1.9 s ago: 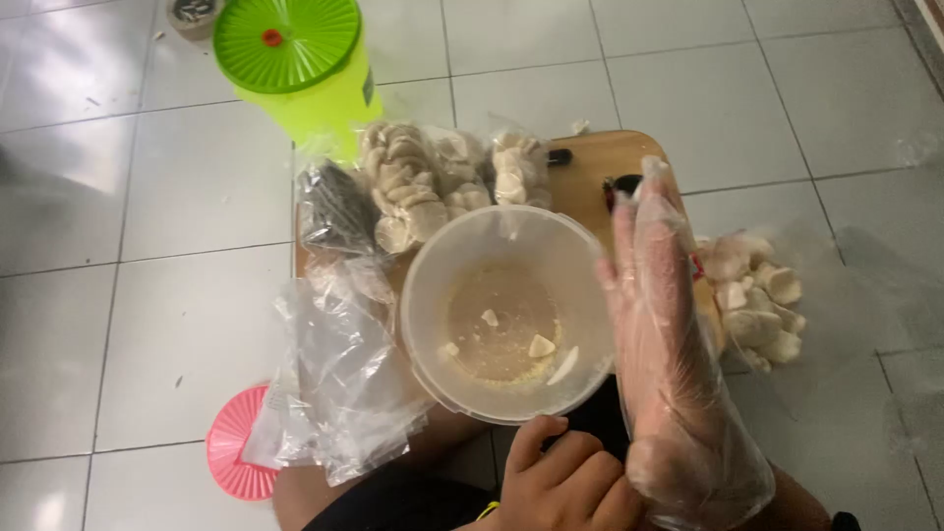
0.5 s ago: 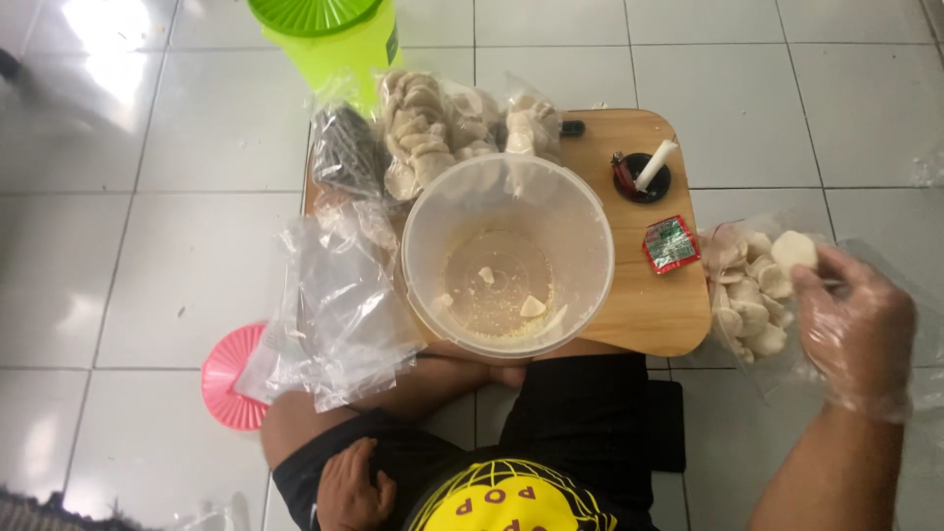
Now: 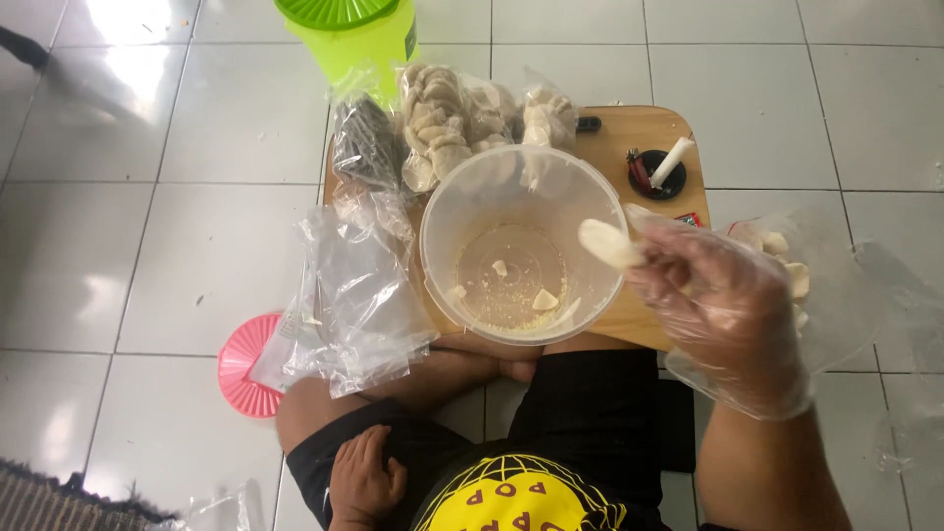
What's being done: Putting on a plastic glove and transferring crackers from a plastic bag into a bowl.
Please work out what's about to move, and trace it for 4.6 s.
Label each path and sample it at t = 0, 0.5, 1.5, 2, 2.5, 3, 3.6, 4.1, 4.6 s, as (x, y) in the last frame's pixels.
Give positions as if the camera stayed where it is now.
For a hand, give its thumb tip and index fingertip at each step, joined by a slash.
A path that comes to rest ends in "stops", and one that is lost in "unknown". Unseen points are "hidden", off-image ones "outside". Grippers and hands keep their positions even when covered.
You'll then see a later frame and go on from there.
round white cracker: (608, 243) (537, 287) stops
teardrop-shaped white cracker: hidden hidden hidden (625, 236) (502, 242) stops
curled cream cracker: hidden hidden hidden hidden hidden hidden hidden (793, 258) (624, 210)
left hand: (390, 463)/(388, 429) (389, 464)/(387, 429) (379, 258)/(392, 233) (418, 261)/(434, 252) stops
right hand: (628, 276)/(642, 233) (728, 228)/(752, 209) (752, 275)/(748, 269) (625, 241)/(644, 211) (769, 240)/(775, 225) (756, 247)/(767, 274) (760, 272)/(756, 280) (814, 265)/(814, 277) (627, 194)/(650, 187)

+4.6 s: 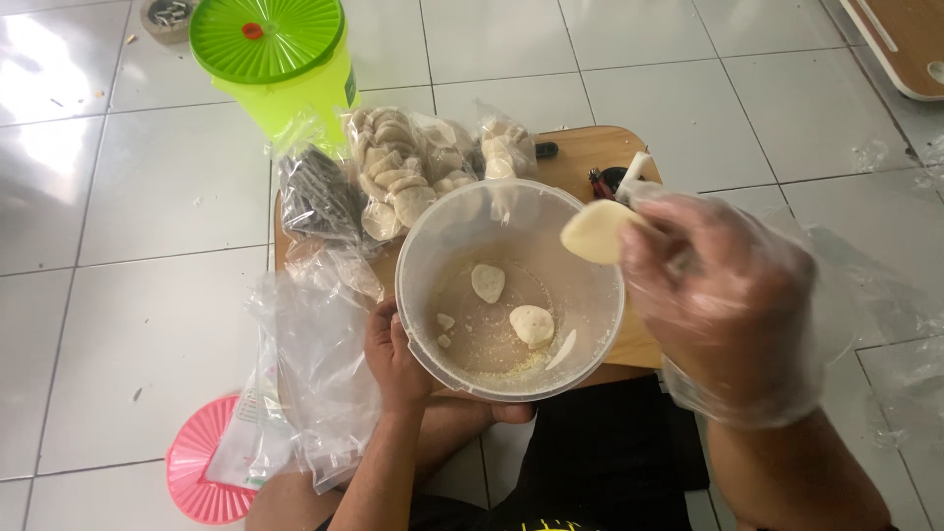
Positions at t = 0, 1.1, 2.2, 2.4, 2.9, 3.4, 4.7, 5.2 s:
red-trimmed plastic bag of crackers: (739, 288) (739, 288) (739, 288) (739, 288) (739, 288) hidden (735, 241) (739, 258)
curled cream cracker: (602, 232) (514, 293) stops
oval white cracker: hidden hidden (741, 264) (745, 261) (734, 249) (517, 347) stops
left hand: (397, 315)/(408, 304) (403, 314)/(410, 299) (401, 315)/(408, 300) (402, 315)/(407, 300) (400, 316)/(407, 303) (400, 315)/(406, 301) (424, 317)/(405, 301) (427, 317)/(409, 297)
right hand: (627, 217)/(651, 207) (723, 297)/(722, 284) (764, 249)/(760, 243) (779, 248)/(770, 237) (776, 250)/(780, 246) (650, 258)/(660, 251) (713, 232)/(704, 221) (864, 259)/outside

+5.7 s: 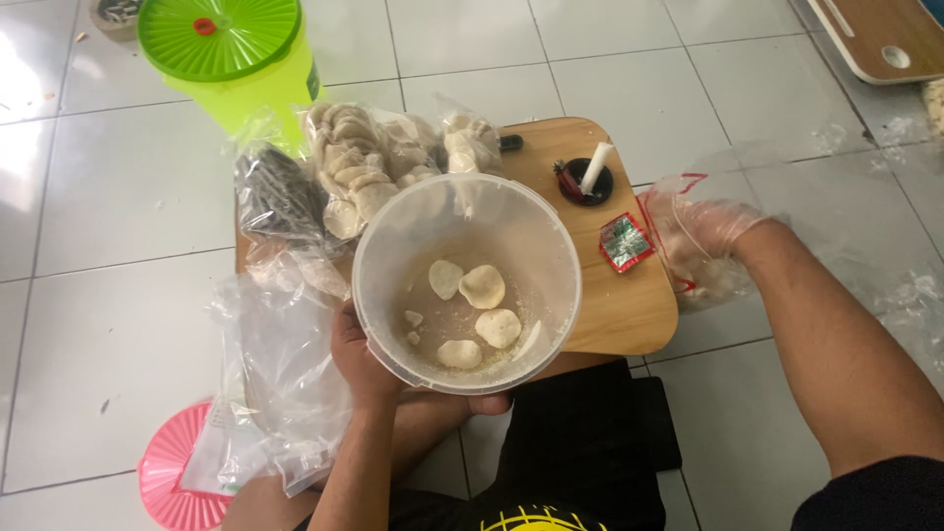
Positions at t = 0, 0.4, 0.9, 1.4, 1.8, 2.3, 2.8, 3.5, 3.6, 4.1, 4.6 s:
speckled round white cracker: hidden (741, 179) (592, 262) (486, 341) stops
round white cracker: hidden hidden hidden hidden hidden hidden (736, 185) (492, 262) (472, 298) stops
right hand: (676, 254)/(684, 248) (733, 186)/(744, 160) (593, 292)/(611, 227) (695, 174)/(711, 147) (670, 259)/(662, 238) (660, 267)/(666, 261) (722, 209)/(727, 172) (541, 265)/(554, 191) (627, 204)/(649, 156) (706, 248)/(706, 226) (682, 270)/(670, 230)

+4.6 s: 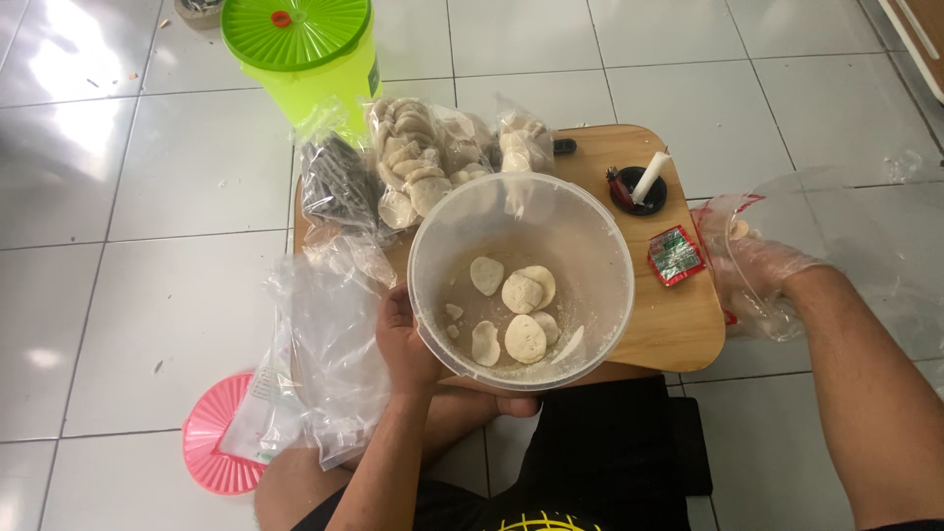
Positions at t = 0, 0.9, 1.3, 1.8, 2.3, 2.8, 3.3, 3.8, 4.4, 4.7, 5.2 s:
pair of white crackers: hidden (796, 229) (736, 197) (530, 299) (542, 294) stops
pair of curved white crackers: hidden hidden hidden hidden hidden hidden hidden (790, 207) (630, 243) (553, 224) (516, 268)
left hand: (438, 300)/(419, 285) (433, 301)/(420, 288) (438, 300)/(420, 288) (436, 301)/(418, 285) (430, 299)/(418, 291) (436, 305)/(419, 291) (432, 306)/(415, 293) (437, 305)/(419, 290) (439, 302)/(418, 289) (432, 303)/(419, 290) (419, 308)/(413, 292)
right hand: (733, 287)/(722, 244) (814, 227)/(810, 232) (768, 209)/(782, 192) (558, 258)/(557, 236) (715, 191)/(703, 179) (717, 284)/(732, 244) (735, 258)/(733, 260) (796, 207)/(777, 190) (622, 264)/(619, 214) (559, 242)/(543, 190) (560, 235)/(523, 218)

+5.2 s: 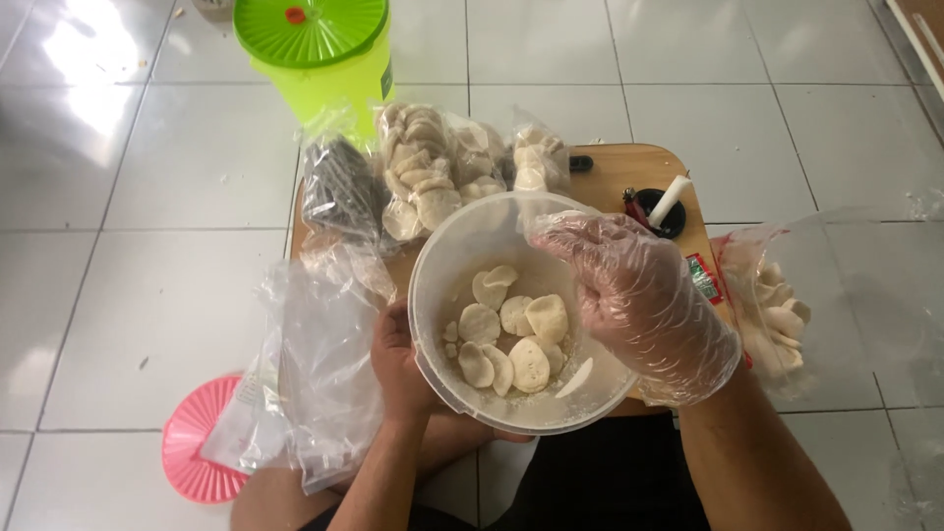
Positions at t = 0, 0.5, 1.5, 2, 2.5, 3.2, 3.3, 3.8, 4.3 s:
curved white cracker: hidden hidden hidden hidden (797, 284) (822, 297) (834, 292) (630, 305) (487, 292)
right hand: (576, 264)/(537, 243) (578, 268)/(529, 254) (723, 321)/(740, 302) (719, 320)/(719, 307) (805, 307)/(823, 316) (835, 314)/(854, 321) (844, 304)/(865, 309) (677, 361)/(696, 348) (691, 287)/(696, 282)

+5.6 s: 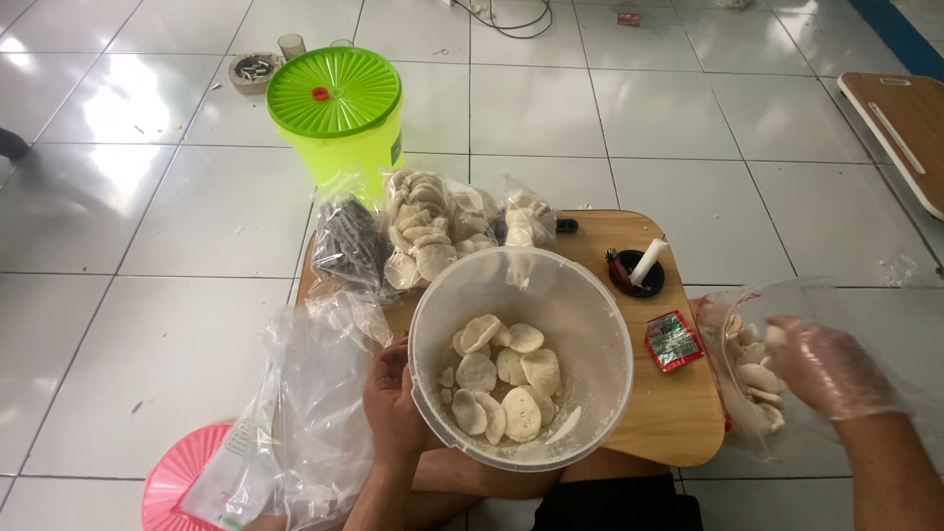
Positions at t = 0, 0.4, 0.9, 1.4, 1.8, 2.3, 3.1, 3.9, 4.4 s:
small white cracker: (776, 336) (738, 329) (509, 406) (509, 406) (509, 406) (509, 406) (509, 406) hidden hidden
broad white cracker: hidden hidden hidden hidden hidden hidden (792, 357) (493, 371) (493, 371)
right hand: (774, 346)/(771, 329) (742, 342)/(751, 315) (643, 344)/(654, 298) (763, 384)/(760, 369) (710, 392)/(710, 362) (713, 391)/(719, 358) (819, 355)/(800, 325) (708, 337)/(713, 336) (715, 376)/(719, 363)

